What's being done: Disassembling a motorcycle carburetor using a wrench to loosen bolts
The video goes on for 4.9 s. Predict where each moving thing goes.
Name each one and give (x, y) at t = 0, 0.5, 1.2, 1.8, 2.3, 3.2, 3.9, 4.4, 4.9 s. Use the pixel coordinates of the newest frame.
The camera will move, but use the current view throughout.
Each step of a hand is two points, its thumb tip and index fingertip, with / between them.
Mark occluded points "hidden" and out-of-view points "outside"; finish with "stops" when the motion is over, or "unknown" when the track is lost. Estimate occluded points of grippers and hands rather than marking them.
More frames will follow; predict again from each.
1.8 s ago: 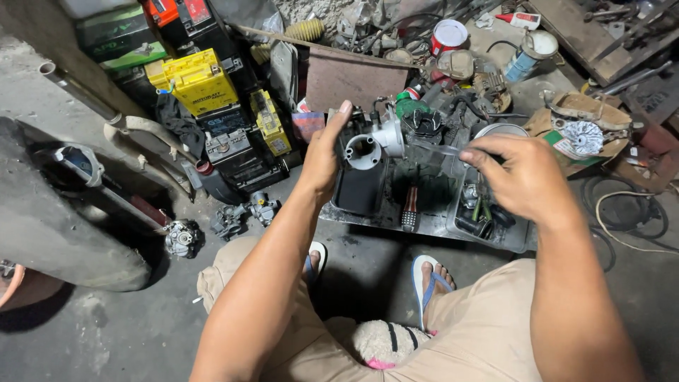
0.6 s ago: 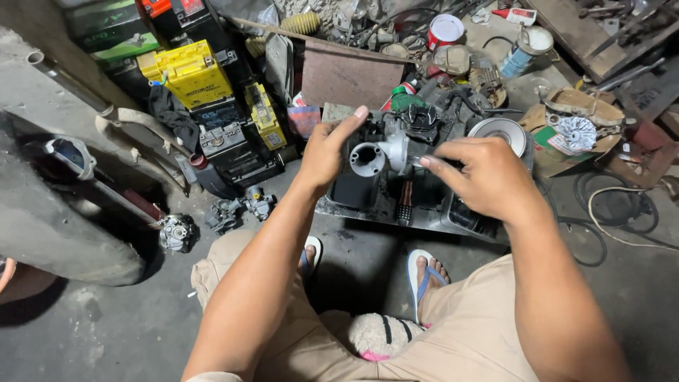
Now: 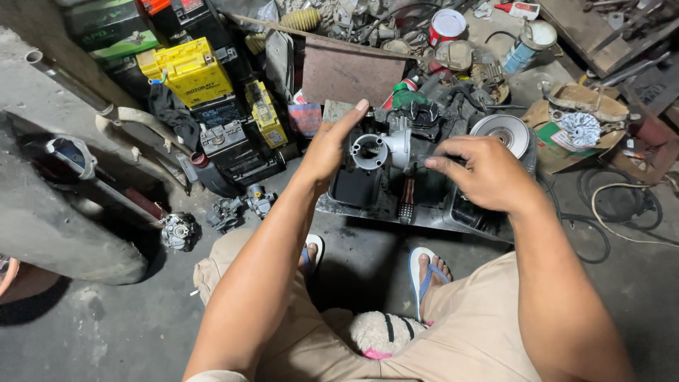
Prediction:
silver metal carburetor body: (376, 146) (373, 150) (375, 143) (383, 149) (367, 115) (394, 91) (380, 95) (349, 155) (378, 107)
gray cleaning toothbrush: (424, 163) (420, 164) (433, 153) (419, 157) (450, 127) (437, 135) (435, 143) (414, 162) (430, 139)
left hand: (365, 101)/(369, 131) (371, 103)/(369, 134) (371, 103)/(365, 119) (386, 115)/(368, 116) (334, 87)/(336, 97) (377, 128)/(347, 95) (364, 108)/(363, 106) (316, 91)/(335, 108) (375, 140)/(366, 97)
right hand: (427, 160)/(432, 165) (425, 161)/(436, 182) (438, 150)/(440, 149) (421, 155)/(430, 187) (464, 141)/(462, 132) (432, 142)/(436, 138) (425, 144)/(430, 138) (408, 167)/(410, 157) (433, 142)/(433, 135)

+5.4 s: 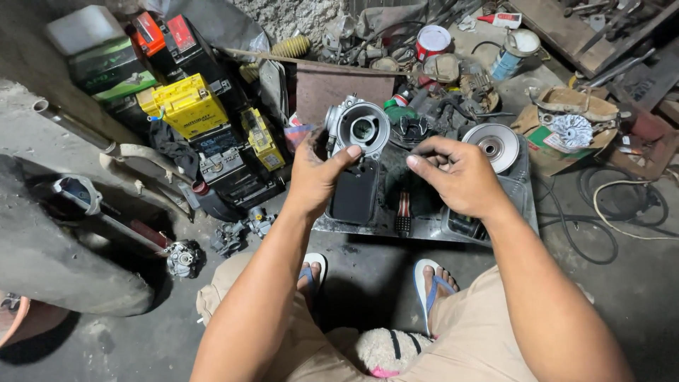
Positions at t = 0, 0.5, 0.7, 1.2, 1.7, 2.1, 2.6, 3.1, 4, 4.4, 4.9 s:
silver metal carburetor body: (358, 127) (316, 126) (327, 128) (320, 131) (320, 126) (347, 136) (348, 135) (355, 139) (360, 155) (366, 159) (361, 148)
gray cleaning toothbrush: (416, 155) (417, 154) (387, 178) (386, 183) (403, 157) (407, 141) (413, 145) (410, 158) (425, 145) (417, 150) (417, 134)
left hand: (361, 147)/(347, 126) (303, 112)/(317, 122) (308, 111)/(325, 117) (285, 99)/(319, 106) (296, 101)/(312, 111) (350, 115)/(341, 125) (333, 116)/(337, 128) (346, 128)/(341, 132) (336, 122)/(358, 132) (346, 126)/(357, 132) (337, 121)/(342, 138)
right hand: (412, 158)/(410, 152) (426, 166)/(421, 152) (391, 188)/(389, 172) (393, 189)/(399, 189) (410, 164)/(408, 151) (430, 152)/(429, 144) (434, 161)/(437, 158) (427, 168)/(432, 164) (445, 153)/(452, 145) (437, 159)/(442, 149) (436, 149)/(438, 146)

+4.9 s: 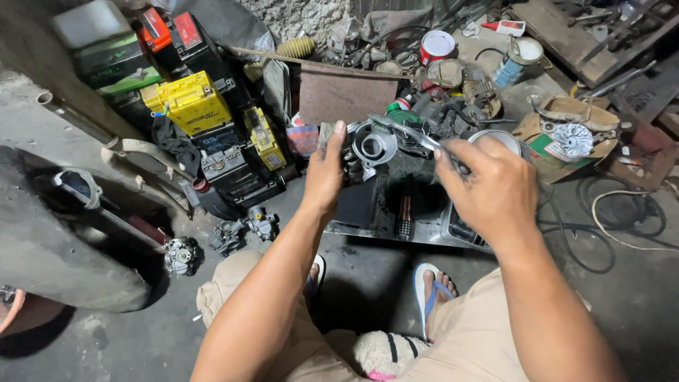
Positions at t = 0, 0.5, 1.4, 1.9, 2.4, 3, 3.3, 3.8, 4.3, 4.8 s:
silver metal carburetor body: (367, 152) (357, 142) (345, 133) (359, 140) (349, 135) (360, 142) (350, 135) (360, 136) (359, 138) (363, 141)
gray cleaning toothbrush: (424, 140) (434, 146) (424, 158) (394, 152) (426, 147) (411, 152) (430, 143) (403, 168) (408, 159) (410, 150)
left hand: (345, 123)/(348, 141) (341, 120)/(345, 134) (320, 114)/(333, 124) (336, 125)/(349, 140) (320, 117)/(335, 128) (337, 126)/(343, 134) (337, 125)/(334, 126) (332, 129)/(340, 135) (316, 136)/(334, 135) (336, 124)/(350, 128)
right hand: (442, 155)/(444, 152) (450, 162)/(457, 162) (444, 173)/(451, 170) (414, 171)/(417, 167) (444, 163)/(451, 160) (424, 164)/(427, 161) (444, 160)/(448, 160) (418, 181)/(423, 178) (418, 170)/(422, 168) (423, 163)/(426, 159)

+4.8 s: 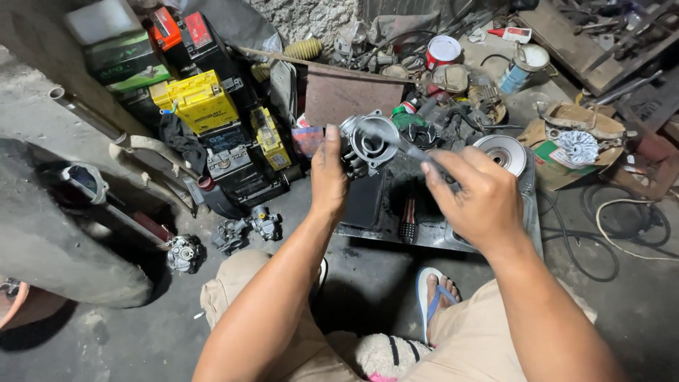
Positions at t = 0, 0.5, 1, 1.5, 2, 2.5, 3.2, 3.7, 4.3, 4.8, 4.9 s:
silver metal carburetor body: (367, 143) (366, 140) (362, 138) (371, 145) (377, 155) (373, 152) (373, 159) (374, 163) (368, 157) (376, 157) (376, 157)
gray cleaning toothbrush: (414, 152) (437, 135) (423, 144) (448, 135) (434, 144) (450, 139) (423, 140) (434, 146) (422, 159) (423, 155) (423, 165)
left hand: (341, 126)/(354, 130) (355, 140)/(338, 131) (362, 139)/(341, 126) (391, 164)/(345, 120) (391, 160)/(345, 126) (394, 173)/(337, 122) (395, 184)/(343, 120) (395, 196)/(366, 113) (388, 183)/(345, 103) (395, 190)/(363, 115) (392, 188)/(361, 115)
right hand: (427, 165)/(430, 161) (448, 155)/(450, 147) (439, 166)/(443, 158) (473, 149)/(473, 139) (454, 155)/(455, 147) (470, 146)/(470, 143) (436, 149)/(442, 146) (449, 152)/(457, 150) (439, 169)/(444, 162) (433, 166)/(439, 159) (436, 174)/(443, 169)

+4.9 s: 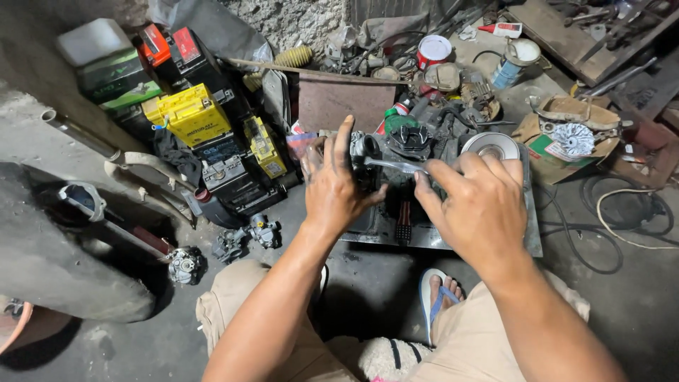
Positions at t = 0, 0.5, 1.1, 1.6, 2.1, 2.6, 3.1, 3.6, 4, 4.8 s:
silver metal carburetor body: (364, 161) (368, 162) (369, 164) (375, 169) (376, 170) (375, 163) (362, 157) (368, 166) (373, 174) (368, 155)
gray cleaning toothbrush: (410, 168) (425, 152) (424, 163) (427, 162) (429, 159) (440, 142) (444, 143) (439, 139) (456, 138) (452, 145)
left hand: (383, 191)/(346, 120) (378, 199)/(358, 124) (380, 199)/(364, 128) (382, 203)/(372, 134) (383, 204)/(374, 134) (394, 193)/(333, 122) (381, 185)/(320, 120) (387, 194)/(319, 123) (387, 211)/(364, 153) (351, 160)/(335, 136)
right hand: (422, 176)/(429, 171) (438, 158)/(444, 154) (432, 173)/(447, 162) (435, 169)/(445, 167) (438, 169)/(447, 165) (458, 150)/(460, 141) (461, 150)/(464, 143) (454, 153)/(455, 145) (473, 146)/(480, 138) (455, 149)/(454, 142)

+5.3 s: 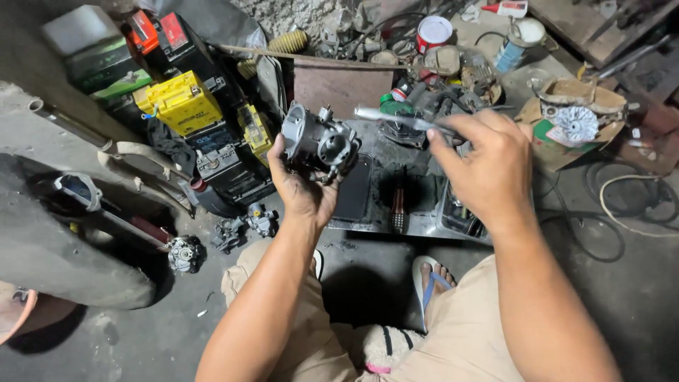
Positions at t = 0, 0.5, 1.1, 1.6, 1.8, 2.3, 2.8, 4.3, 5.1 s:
silver metal carburetor body: (320, 142) (322, 144) (327, 149) (317, 150) (322, 143) (318, 143) (327, 151) (345, 169) (344, 166)
gray cleaning toothbrush: (418, 123) (388, 136) (401, 137) (407, 154) (409, 139) (404, 137) (399, 134) (386, 132) (390, 127)
left hand: (275, 129)/(314, 124) (282, 136)/(314, 127) (292, 138)/(326, 131) (281, 140)/(311, 124) (277, 129)/(315, 119) (275, 122)/(322, 127) (296, 123)/(333, 134) (317, 130)/(364, 158) (314, 130)/(363, 158)
right hand: (434, 132)/(436, 126) (402, 147)/(402, 138) (421, 144)/(422, 135) (422, 160)/(426, 152) (419, 147)/(419, 144) (396, 191)/(400, 185) (406, 129)/(425, 145) (384, 126)/(409, 128) (397, 119)/(415, 123)

